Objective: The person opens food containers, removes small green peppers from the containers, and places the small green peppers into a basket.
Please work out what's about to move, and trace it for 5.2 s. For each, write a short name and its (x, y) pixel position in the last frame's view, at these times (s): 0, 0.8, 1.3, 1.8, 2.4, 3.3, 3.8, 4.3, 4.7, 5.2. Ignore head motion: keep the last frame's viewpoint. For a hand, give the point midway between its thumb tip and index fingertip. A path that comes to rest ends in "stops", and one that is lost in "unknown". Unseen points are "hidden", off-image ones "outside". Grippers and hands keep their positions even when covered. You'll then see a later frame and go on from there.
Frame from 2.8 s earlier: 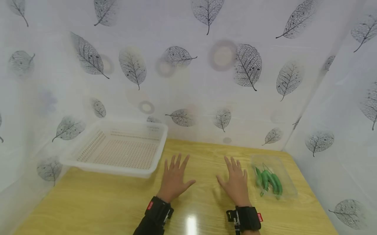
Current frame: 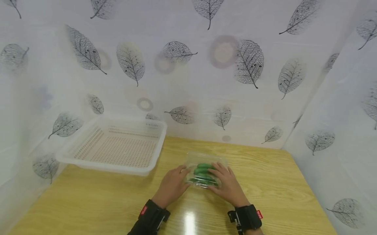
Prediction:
right hand: (208, 180) (187, 179) (187, 179) (188, 178) (187, 180) (187, 181) (187, 181) (187, 180) stops

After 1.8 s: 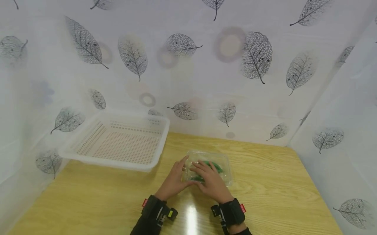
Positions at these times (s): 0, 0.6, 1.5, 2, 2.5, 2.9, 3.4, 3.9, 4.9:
right hand: (191, 176) (190, 177) (190, 179) (190, 179) (190, 178) (191, 175) (191, 176) (203, 174) (216, 172)

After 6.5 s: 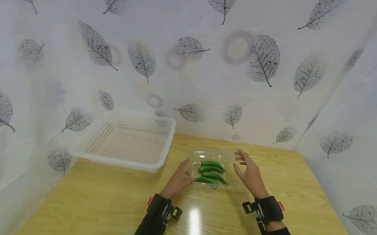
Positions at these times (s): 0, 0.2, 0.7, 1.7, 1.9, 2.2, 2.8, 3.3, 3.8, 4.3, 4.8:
small green pepper: (214, 176) (214, 177) (215, 180) (215, 184) (215, 184) (215, 184) (213, 183) (217, 185) stops
small green pepper: (211, 168) (211, 170) (211, 172) (212, 176) (212, 176) (212, 176) (218, 175) stops
left hand: (191, 167) (193, 171) (195, 174) (195, 177) (195, 177) (195, 175) (206, 180) (218, 186) (221, 187) (221, 191) (221, 190)
right hand: (235, 158) (236, 151) (233, 150) (228, 161) (229, 160) (228, 165) (221, 196) stops

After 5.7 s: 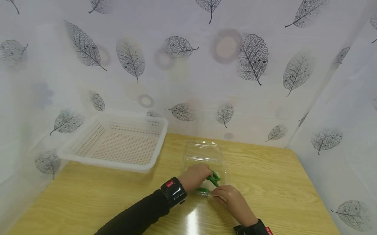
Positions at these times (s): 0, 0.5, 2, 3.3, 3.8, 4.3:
small green pepper: (212, 180) (184, 144) (153, 133) (153, 138) (149, 140) (149, 140)
left hand: (209, 179) (182, 146) (150, 134) (149, 139) (150, 140) (153, 136)

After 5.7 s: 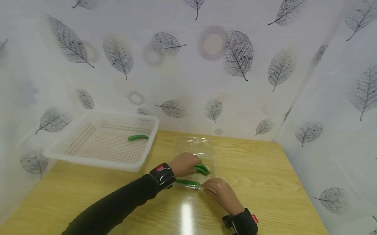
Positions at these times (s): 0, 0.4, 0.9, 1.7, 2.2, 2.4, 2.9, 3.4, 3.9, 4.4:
small green pepper: (200, 170) (203, 171) (201, 172) (202, 175) (202, 173) (202, 170) (201, 164) (184, 141) (148, 121) (141, 122)
left hand: (197, 170) (201, 173) (197, 172) (197, 177) (199, 173) (199, 171) (197, 165) (181, 143) (145, 123) (138, 125)

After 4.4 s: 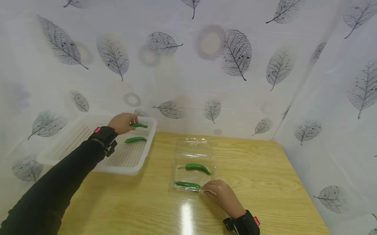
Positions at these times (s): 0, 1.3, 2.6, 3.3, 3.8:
small green pepper: (138, 125) (139, 142) (138, 145) (134, 146) (134, 146)
left hand: (135, 127) (135, 145) (135, 147) (136, 146) (139, 136)

